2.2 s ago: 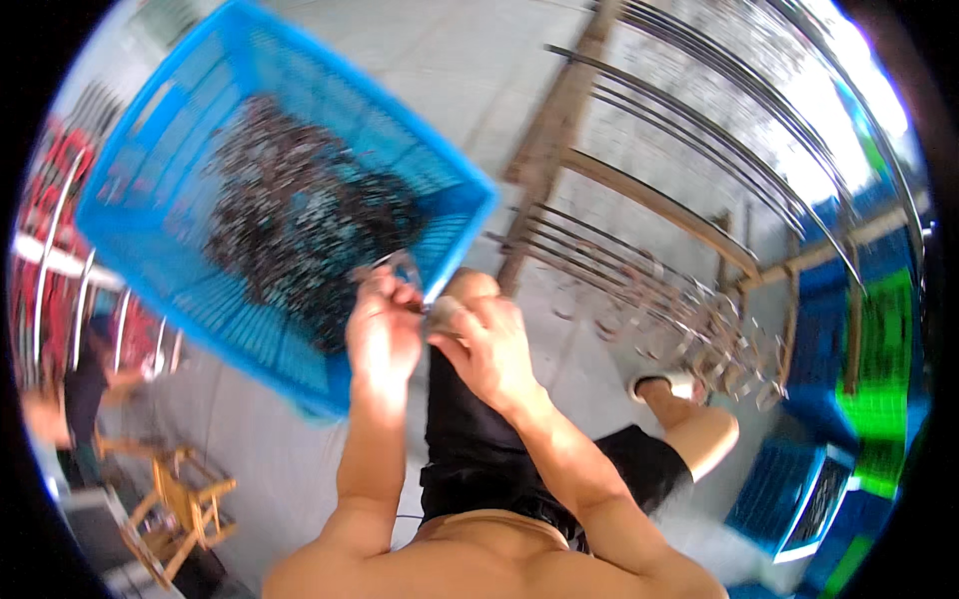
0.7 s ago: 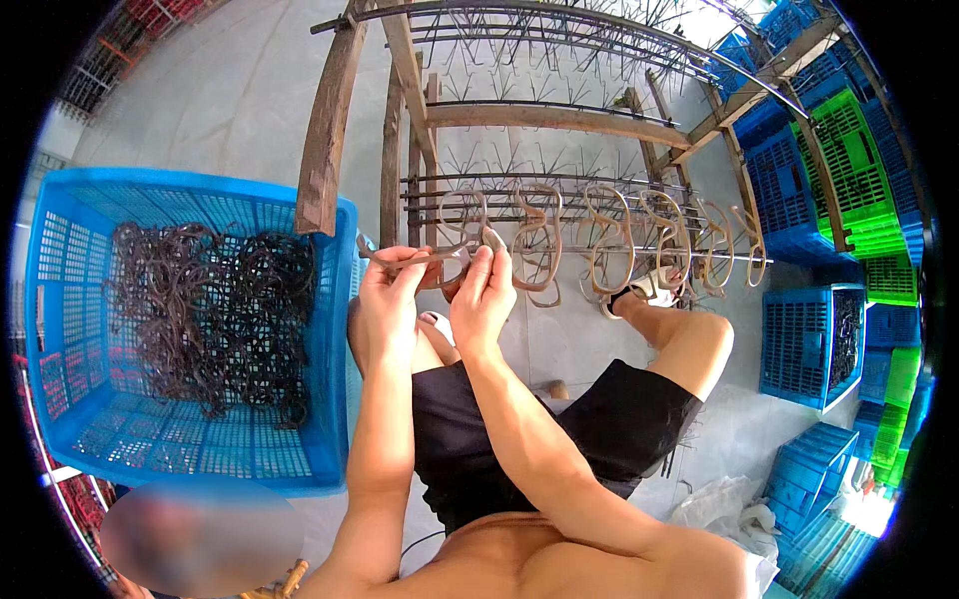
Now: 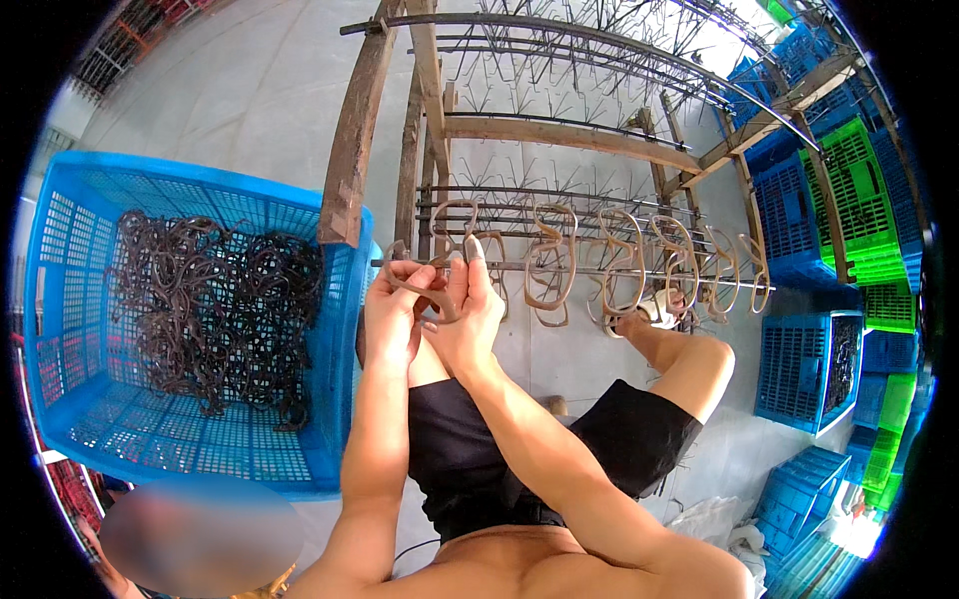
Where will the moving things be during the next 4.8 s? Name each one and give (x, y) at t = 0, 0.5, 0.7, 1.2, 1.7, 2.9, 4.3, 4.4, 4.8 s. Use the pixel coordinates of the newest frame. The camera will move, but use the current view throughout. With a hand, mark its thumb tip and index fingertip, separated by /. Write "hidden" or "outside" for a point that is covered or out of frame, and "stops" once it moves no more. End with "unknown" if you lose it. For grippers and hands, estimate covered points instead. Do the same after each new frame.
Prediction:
dark metal rod with wire prongs: (577, 271) (577, 271) (577, 271) (606, 270) (604, 245) (589, 143) (592, 133) stops
dark metal rod with wire prongs: (614, 39) (614, 39) (614, 39) (614, 39) (614, 39) (614, 39) (630, 230) (630, 233) (579, 278)
brown eyeglass frame: (456, 247) (455, 241) (460, 239) (398, 265) (391, 226) (407, 131) (475, 110) stops
brown eyeglass frame: (420, 285) (428, 284) (429, 284) (369, 274) (332, 216) hidden (554, 210) (558, 212) (550, 285)
left hand: (427, 271)/(422, 268) (428, 267)/(426, 267) (413, 264)/(418, 259) (353, 273)/(350, 259) (356, 231)/(355, 223) (433, 266)/(447, 285) (526, 237)/(543, 228) (540, 231)/(554, 221) (557, 301)/(558, 280)
right hand: (433, 279)/(460, 277) (454, 273)/(459, 261) (469, 274)/(478, 254) (751, 297)/(756, 280) (762, 268)/(760, 265) (726, 182)/(722, 171) (750, 253)/(753, 256) (750, 258)/(753, 261) (744, 268)/(749, 274)

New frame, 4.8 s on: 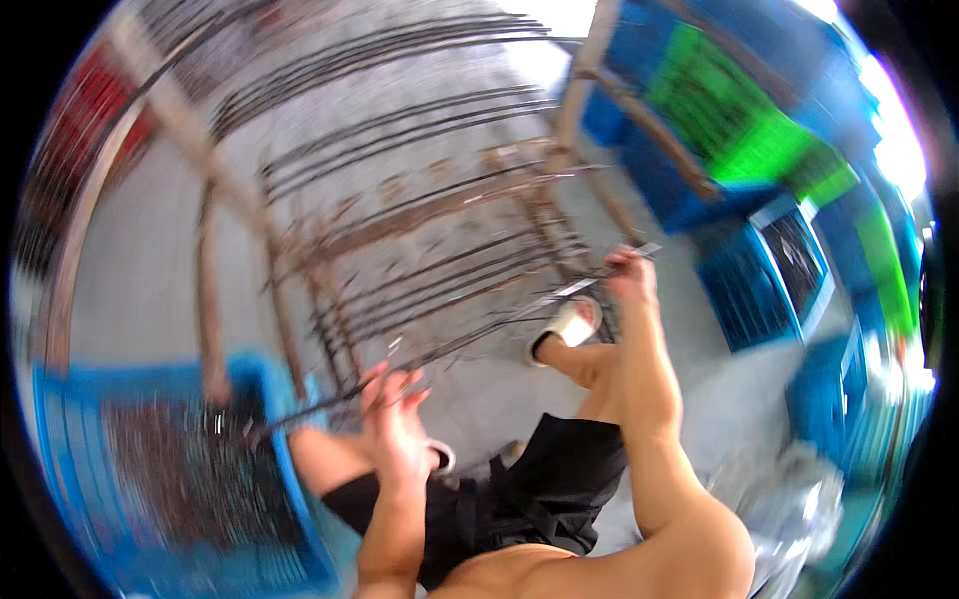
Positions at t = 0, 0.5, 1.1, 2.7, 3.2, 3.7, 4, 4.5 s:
dark metal rod with wire prongs: (465, 338) (480, 309) stops
brown eyeglass frame: (390, 367) (401, 335) (462, 440) (632, 245) (627, 243) (622, 245) (631, 240) (634, 248)
brown eyeglass frame: hidden hidden hidden hidden hidden hidden (256, 488) (390, 468)
left hand: (397, 378)/(398, 360) (401, 339)/(408, 336) (473, 444)/(463, 435) (244, 468)/(241, 469) (242, 457)/(245, 463) (210, 453)/(216, 457) (230, 474)/(235, 467) (373, 465)/(386, 466)
right hand: (631, 251)/(636, 254) (640, 242)/(640, 249) (513, 400)/(502, 382) (657, 249)/(652, 248) (638, 250)/(630, 255) (635, 252)/(630, 260) (646, 248)/(639, 250) (634, 231)/(640, 256)

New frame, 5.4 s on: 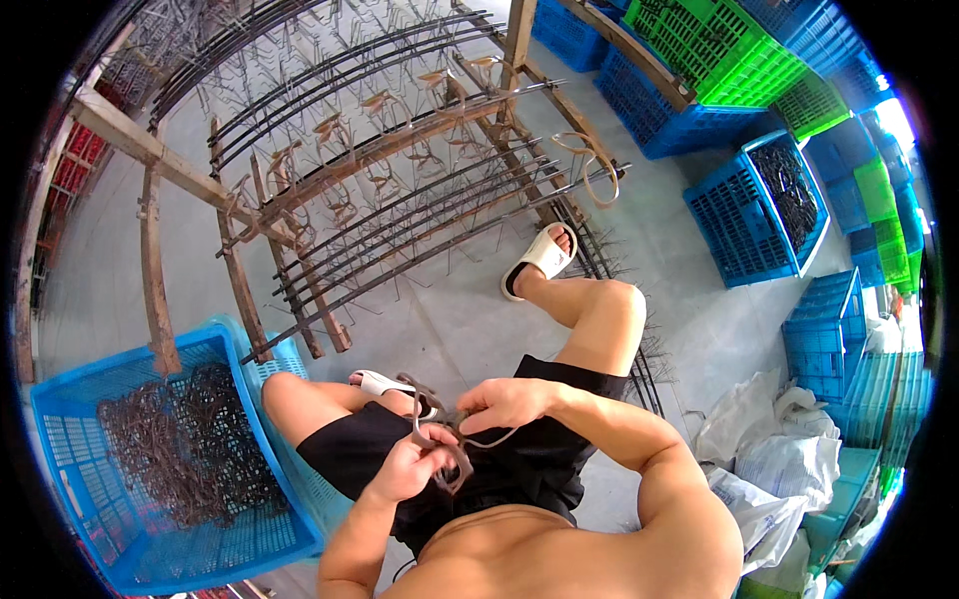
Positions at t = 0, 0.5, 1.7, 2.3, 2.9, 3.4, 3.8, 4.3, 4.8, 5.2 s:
brown eyeglass frame: (472, 424) (553, 172) (533, 170) (540, 173) (537, 184) stops
brown eyeglass frame: (442, 449) (398, 419) (395, 399) (385, 379) (501, 189) (485, 193) (471, 203) (478, 192) (475, 210) (475, 210)
brown eyeglass frame: (427, 419) (394, 409) (392, 394) (384, 392) (370, 380) (409, 381) (396, 373) (399, 375) (409, 372) (411, 218)
left hand: (446, 457)/(450, 442) (385, 404)/(402, 414) (412, 425)/(409, 401) (398, 400)/(396, 389) (366, 387)/(411, 402) (389, 398)/(399, 401) (374, 394)/(378, 390) (381, 395)/(382, 387) (320, 382)/(329, 375) (253, 423)/(241, 430)
right hand: (466, 432)/(469, 425) (570, 185)/(560, 187) (546, 178)/(535, 184) (555, 188)/(558, 184) (509, 210)/(500, 211) (505, 196)/(493, 209) (475, 203)/(471, 216) (487, 197)/(482, 211) (417, 338)/(423, 344) (439, 216)/(430, 236)

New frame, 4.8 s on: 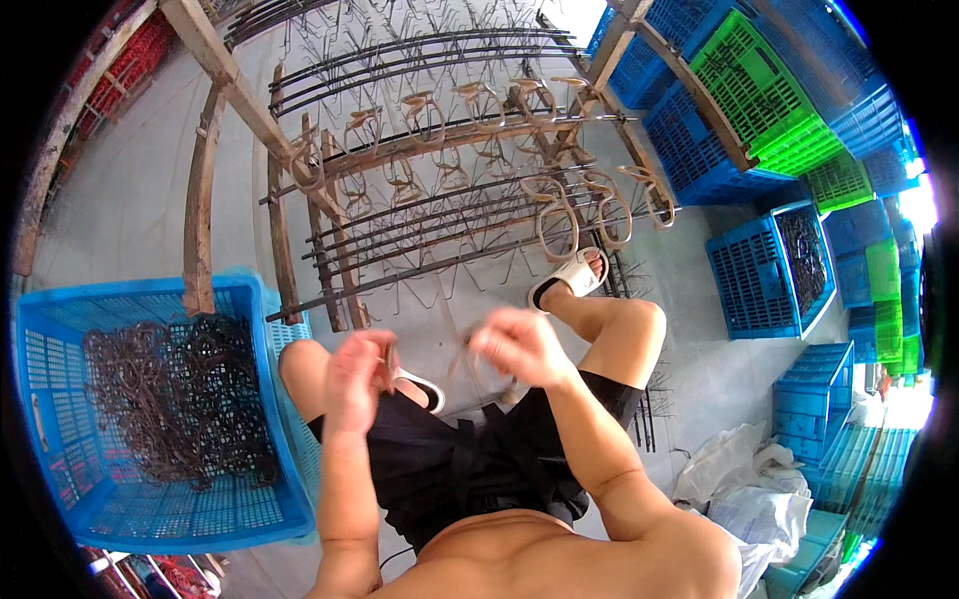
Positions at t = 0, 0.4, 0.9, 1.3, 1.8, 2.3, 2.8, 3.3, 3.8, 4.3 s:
brown eyeglass frame: (472, 359) (491, 211) (480, 213) (473, 226) (492, 218) (492, 228) (491, 239) stops
brown eyeglass frame: hidden hidden hidden hidden hidden (277, 425) (447, 244) (429, 243) (416, 247) (425, 252)
brown eyeglass frame: hidden hidden hidden hidden hidden (247, 433) (222, 424) (254, 440) (251, 407) (248, 402)
left hand: (363, 355)/(372, 350) (248, 386)/(232, 391) (253, 389)/(251, 395) (217, 393)/(212, 392) (232, 422)/(231, 424) (242, 444)/(249, 435) (221, 438)/(198, 419) (247, 446)/(244, 435) (246, 434)/(243, 420) (234, 422)/(238, 408)
right hand: (483, 327)/(484, 335) (515, 216)/(502, 233) (508, 212)/(499, 229) (491, 220)/(482, 239) (510, 211)/(503, 229) (289, 423)/(273, 390) (458, 241)/(446, 265) (447, 240)/(434, 261) (431, 239)/(421, 261) (429, 240)/(431, 257)

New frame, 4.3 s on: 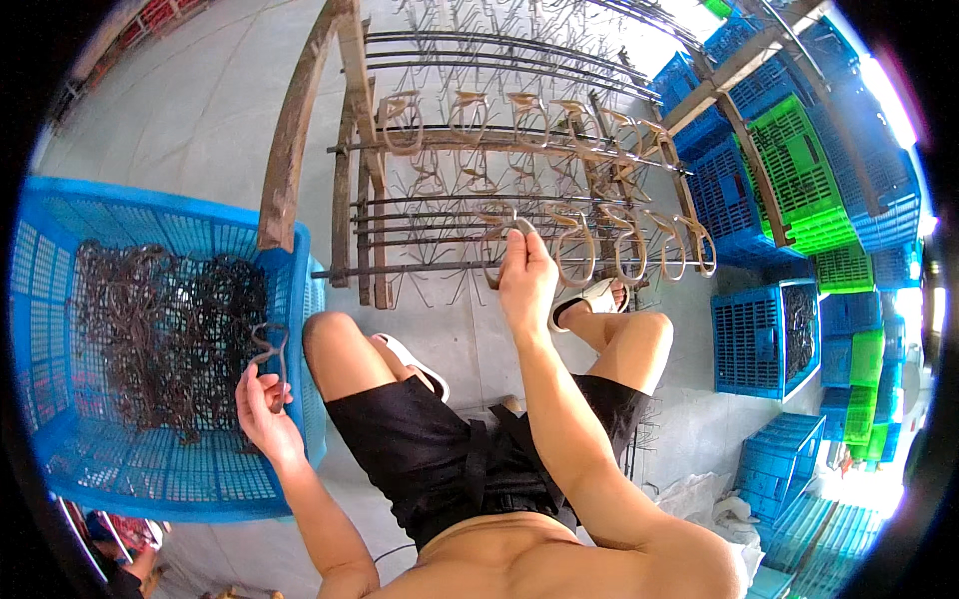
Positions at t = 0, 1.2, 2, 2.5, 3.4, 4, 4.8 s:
brown eyeglass frame: (574, 249) (574, 249) (574, 249) (574, 249) (574, 249) (567, 249) (544, 288)
brown eyeglass frame: (505, 244) hidden (502, 248) (502, 248) (502, 248) (493, 254) (449, 288)
brown eyeglass frame: (270, 359) (446, 343) (440, 251) (442, 250) (439, 250) (420, 257) (425, 292)
brown eyeglass frame: hidden hidden (245, 331) (249, 350) (265, 396) (599, 338) (645, 321)
left hand: (250, 379)/(255, 364) (269, 325)/(274, 326) (238, 330)/(239, 323) (241, 349)/(242, 341) (247, 380)/(254, 373) (387, 217)/(395, 221) (581, 370)/(582, 368)
right hand: (514, 233)/(508, 250) (456, 339)/(456, 344) (456, 251)/(442, 269) (453, 254)/(437, 271) (425, 279)/(444, 251) (616, 341)/(599, 335) (604, 362)/(628, 328)

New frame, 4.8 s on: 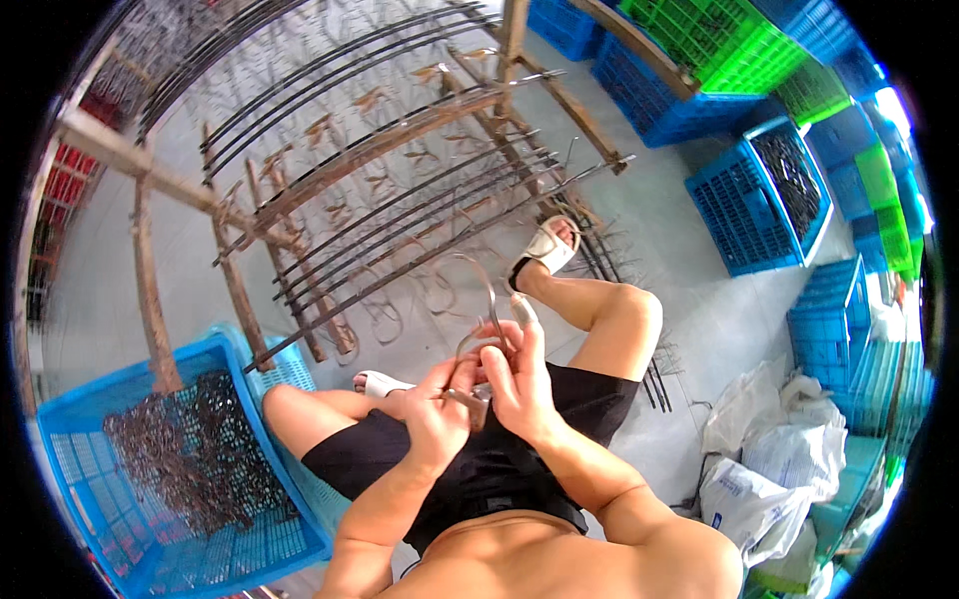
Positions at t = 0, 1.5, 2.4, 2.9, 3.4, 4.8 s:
brown eyeglass frame: (472, 307) (566, 155) (558, 160) (581, 161) (585, 173) (585, 173)
brown eyeglass frame: (462, 401) hidden (482, 386) (469, 373) (381, 363) (515, 200)
right hand: (491, 351)/(509, 300) (588, 162)/(588, 169) (577, 170)/(570, 178) (576, 179)/(589, 170) (423, 360)/(414, 350) (527, 198)/(521, 194)

